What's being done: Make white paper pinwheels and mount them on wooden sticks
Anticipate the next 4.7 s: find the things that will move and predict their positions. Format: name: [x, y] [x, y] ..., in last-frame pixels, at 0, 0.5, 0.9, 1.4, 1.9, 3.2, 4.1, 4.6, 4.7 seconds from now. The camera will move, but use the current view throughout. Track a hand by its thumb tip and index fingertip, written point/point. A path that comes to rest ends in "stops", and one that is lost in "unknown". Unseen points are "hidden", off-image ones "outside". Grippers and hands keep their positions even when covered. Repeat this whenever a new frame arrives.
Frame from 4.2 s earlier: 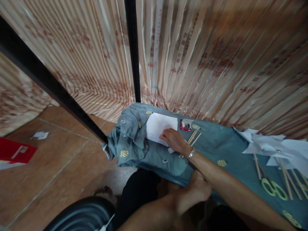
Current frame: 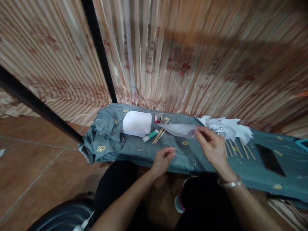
white square paper sheet: [179, 130] [184, 152] [183, 148] [182, 147] [182, 145] [180, 146] [184, 148] stops
left hand: [175, 154]/[176, 151] [174, 162]/[179, 156] [171, 150]/[173, 144] [170, 147]/[171, 142] [185, 162]/[188, 152] unknown
right hand: [193, 132]/[190, 129] [193, 166]/[187, 164] [191, 148]/[188, 144] [190, 146]/[188, 143] [190, 146]/[188, 142] [189, 146]/[188, 142] [205, 157]/[204, 150] [199, 157]/[197, 155] [199, 156]/[197, 156]

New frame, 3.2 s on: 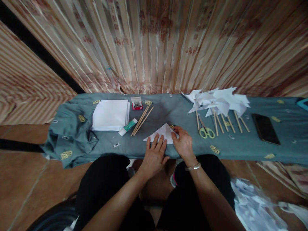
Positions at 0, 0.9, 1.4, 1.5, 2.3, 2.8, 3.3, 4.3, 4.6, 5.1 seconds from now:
white square paper sheet: [164, 134] [167, 136] [165, 136] [166, 136] [160, 133] [166, 142] [167, 149] [162, 138] [159, 140] [159, 139]
right hand: [174, 132]/[173, 127] [191, 142]/[191, 133] [183, 143]/[182, 140] [183, 143]/[183, 142] [178, 150]/[170, 143] [183, 148]/[176, 143] [183, 155]/[175, 148] [174, 139]/[172, 139] [171, 137]/[169, 136] [168, 136]/[166, 134]

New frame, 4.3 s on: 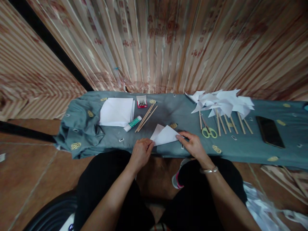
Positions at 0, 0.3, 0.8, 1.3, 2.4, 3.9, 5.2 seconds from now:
left hand: [153, 142]/[154, 147] [151, 143]/[152, 142] [167, 147]/[169, 136] [166, 149]/[166, 137] [162, 149]/[165, 138] [155, 160]/[161, 146] [164, 142]/[158, 133]
right hand: [177, 137]/[175, 137] [173, 135]/[171, 134] [170, 134]/[168, 132] [171, 133]/[169, 132] [168, 138]/[173, 128] [168, 155]/[163, 146] [189, 127]/[194, 119]

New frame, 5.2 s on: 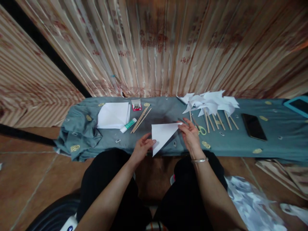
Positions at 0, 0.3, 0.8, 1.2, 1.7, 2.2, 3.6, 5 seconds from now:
white square paper sheet: [162, 135] [166, 131] [171, 132] [168, 131] [171, 128] [166, 127] [161, 132] [153, 123]
green-handled scissors: [199, 128] [199, 128] [199, 128] [199, 128] [199, 128] [199, 128] [199, 128] [200, 142]
left hand: [156, 140]/[152, 133] [162, 143]/[155, 132] [167, 142]/[156, 129] [169, 144]/[165, 137] [169, 149]/[165, 143] [169, 144]/[167, 148] [164, 140]/[162, 139] [149, 127]/[148, 128]
right hand: [178, 125]/[183, 119] [183, 123]/[187, 117] [187, 121]/[189, 115] [183, 121]/[184, 117] [179, 122]/[181, 119] [176, 122]/[177, 120] [175, 121]/[169, 121] [203, 147]/[202, 143]

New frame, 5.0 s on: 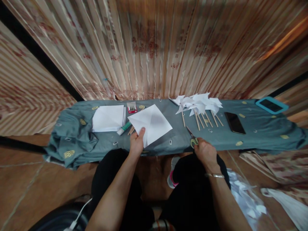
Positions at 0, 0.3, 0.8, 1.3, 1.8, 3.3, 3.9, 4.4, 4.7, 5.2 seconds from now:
white square paper sheet: [150, 124] [145, 121] [138, 102] [147, 107] [149, 108] [151, 108] [153, 108] [153, 109] stops
green-handled scissors: [193, 139] [188, 146] [161, 133] [160, 135] [160, 134] [159, 133] [160, 133] stops
left hand: [147, 127]/[145, 128] [142, 127]/[142, 128] [146, 112]/[144, 113] [151, 118]/[149, 117] [152, 118]/[150, 118] [153, 119]/[151, 119] [155, 120]/[152, 119] [156, 121]/[154, 121] stops
right hand: [195, 143]/[195, 140] [187, 151]/[188, 145] [161, 140]/[158, 131] [160, 138]/[154, 133] [160, 138]/[154, 133] [157, 136]/[154, 133] [157, 135]/[155, 133] [158, 134]/[156, 133] [158, 134]/[158, 136] [158, 132]/[159, 136]

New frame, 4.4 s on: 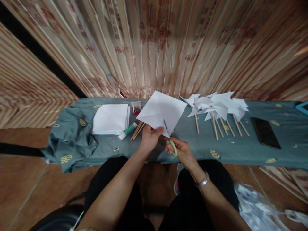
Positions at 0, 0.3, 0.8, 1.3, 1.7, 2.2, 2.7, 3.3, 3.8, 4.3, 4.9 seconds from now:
white square paper sheet: [162, 113] [163, 114] [163, 115] [163, 116] [162, 117] [159, 114] [158, 119] [176, 128] [160, 115] [152, 109] [159, 116]
green-handled scissors: [170, 141] [171, 141] [171, 141] [171, 140] [171, 141] [169, 144] [195, 137] [201, 133] [183, 136] [168, 149] [167, 147]
left hand: [164, 128]/[162, 127] [165, 130]/[162, 129] [165, 131]/[162, 129] [165, 131]/[162, 130] [165, 132]/[162, 130] [162, 128]/[158, 126] [156, 132]/[155, 126] [162, 130]/[166, 129] [165, 126]/[158, 119] [154, 121]/[151, 115] [159, 122]/[154, 117]
right hand: [166, 146]/[164, 142] [166, 145]/[165, 145] [166, 144]/[167, 147] [167, 144]/[166, 147] [166, 145]/[166, 146] [169, 148]/[163, 147] [194, 137]/[185, 135] [192, 134]/[193, 130] [180, 136]/[174, 135] [167, 155]/[159, 148] [164, 150]/[159, 148]

